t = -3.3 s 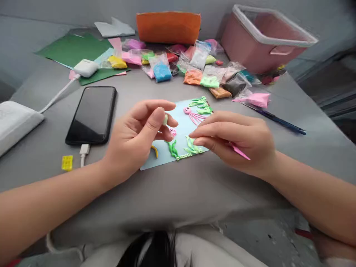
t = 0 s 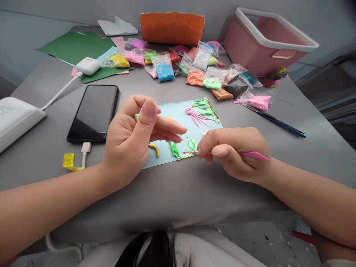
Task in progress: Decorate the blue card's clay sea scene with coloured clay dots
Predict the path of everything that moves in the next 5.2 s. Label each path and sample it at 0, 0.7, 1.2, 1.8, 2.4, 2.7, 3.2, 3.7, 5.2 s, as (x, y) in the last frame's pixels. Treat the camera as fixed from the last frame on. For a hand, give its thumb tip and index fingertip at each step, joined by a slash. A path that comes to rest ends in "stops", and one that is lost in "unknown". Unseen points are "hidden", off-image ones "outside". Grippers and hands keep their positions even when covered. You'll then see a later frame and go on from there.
pink sculpting tool: (234, 154) (223, 152) (221, 152) (222, 156) (233, 156) (233, 154) (256, 153) (245, 169) (252, 154)
small light green clay lump: (137, 117) (161, 133) (163, 136) hidden hidden hidden (170, 133) hidden hidden
left hand: (158, 97)/(157, 116) (180, 121)/(182, 144) (182, 125)/(183, 148) (182, 131)/(176, 153) (186, 131)/(181, 151) (185, 132)/(179, 152) (182, 133)/(187, 127) (197, 154)/(205, 128) (199, 147)/(201, 141)
right hand: (210, 150)/(209, 164) (202, 159)/(202, 164) (200, 161)/(201, 163) (199, 165)/(200, 165) (217, 155)/(209, 164) (230, 153)/(209, 163) (209, 138)/(205, 140) (197, 150)/(193, 155) (201, 146)/(206, 146)

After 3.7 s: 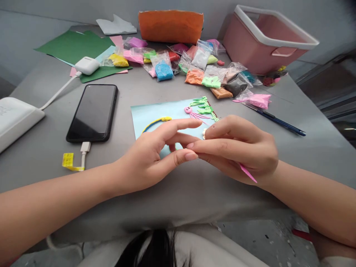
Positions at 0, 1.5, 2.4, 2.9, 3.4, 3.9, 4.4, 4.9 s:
pink sculpting tool: (243, 168) (250, 152) (250, 158) (244, 167) (256, 165) (272, 162) (264, 157) (264, 156)
left hand: (195, 153)/(203, 127) (197, 146)/(199, 140) (196, 141)/(196, 148) (205, 147)/(199, 153) (198, 140)/(196, 149) (197, 132)/(194, 141) (196, 132)/(196, 141) (193, 132)/(194, 141)
right hand: (196, 149)/(192, 154) (199, 145)/(204, 145) (202, 143)/(196, 145) (196, 145)/(187, 143) unknown

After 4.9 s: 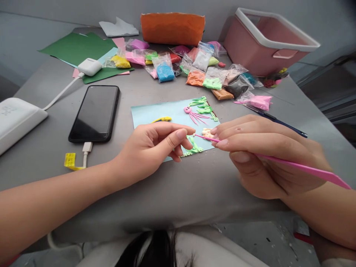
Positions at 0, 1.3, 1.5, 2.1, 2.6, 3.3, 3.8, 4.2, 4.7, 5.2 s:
pink sculpting tool: (265, 157) (218, 143) (217, 143) (218, 143) (251, 125) (248, 172) (247, 166) (255, 158) (251, 159) (251, 172)
small light green clay lump: hidden hidden hidden hidden (177, 130) (189, 145) (191, 145) (178, 134) hidden hidden
left hand: (195, 133)/(196, 141) (173, 109)/(178, 128) (173, 109)/(178, 128) (176, 110)/(179, 129) (194, 127)/(180, 124) (201, 151)/(192, 138) (203, 149)/(193, 142) (199, 136)/(191, 140) (193, 129)/(190, 144) (197, 154)/(205, 158)
right hand: (229, 148)/(211, 159) (200, 146)/(197, 157) (200, 145)/(197, 157) (200, 146)/(197, 157) (227, 125)/(209, 135) (201, 145)/(196, 153) (198, 148)/(199, 151) (213, 138)/(207, 141) (203, 146)/(203, 147) (201, 149)/(195, 152)

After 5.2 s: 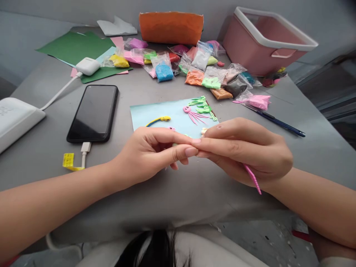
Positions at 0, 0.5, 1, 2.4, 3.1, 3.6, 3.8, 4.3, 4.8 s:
pink sculpting tool: (249, 171) (255, 172) (254, 166) (255, 167) (232, 153) (231, 151) (230, 152) (240, 156) (247, 151)
left hand: (196, 153)/(203, 158) (198, 148)/(198, 156) (199, 138)/(194, 141) (191, 130)/(191, 137) (189, 129)/(192, 137) (189, 129)/(192, 138) (188, 129)/(192, 138) (190, 129)/(192, 140) (190, 132)/(197, 118)
right hand: (200, 148)/(193, 151) (211, 157)/(196, 140) (251, 189)/(208, 157) (228, 165)/(215, 173) (209, 150)/(211, 157) (206, 147)/(209, 156) (203, 149)/(209, 157) (217, 156)/(215, 163) (207, 134)/(198, 133)

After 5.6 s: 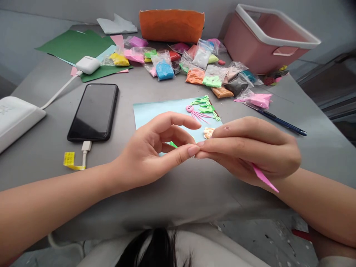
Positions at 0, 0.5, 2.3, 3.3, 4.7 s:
pink sculpting tool: (258, 171) (260, 156) (248, 161) (256, 150) (227, 158)
small light green clay lump: hidden (192, 136) (167, 126) (160, 126) (151, 116)
left hand: (201, 149)/(198, 131) (196, 133)/(196, 128) (207, 145)/(173, 138) (201, 141)/(165, 136) (176, 108)/(162, 125)
right hand: (198, 150)/(199, 155) (210, 139)/(203, 143) (193, 152)/(201, 154) unknown

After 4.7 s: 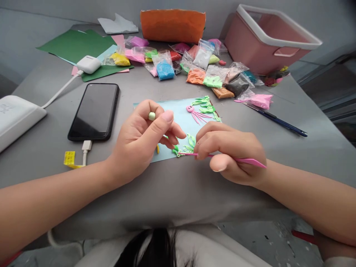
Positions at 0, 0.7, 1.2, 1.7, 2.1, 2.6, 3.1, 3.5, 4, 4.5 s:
pink sculpting tool: hidden (214, 159) hidden (221, 162) (216, 162) (216, 161) (252, 102) (260, 132) stops
small light green clay lump: (152, 116) (166, 125) (170, 128) (169, 127) (169, 127) (169, 127) hidden hidden hidden hidden
left hand: (176, 107)/(163, 124) (175, 138)/(173, 134) (166, 149)/(175, 136) (166, 147)/(175, 136) (166, 146)/(174, 136) (167, 148)/(175, 136) (177, 121)/(178, 140) (165, 98)/(170, 105) (164, 86)/(165, 100) (156, 81)/(155, 121)
right hand: (213, 170)/(203, 167) (195, 167)/(193, 165) (214, 179)/(194, 166) (201, 174)/(192, 168) (192, 173)/(189, 165) (196, 171)/(190, 166) (218, 108)/(245, 119) (231, 127)/(252, 128) (242, 79)/(244, 89) (210, 77)/(216, 60)

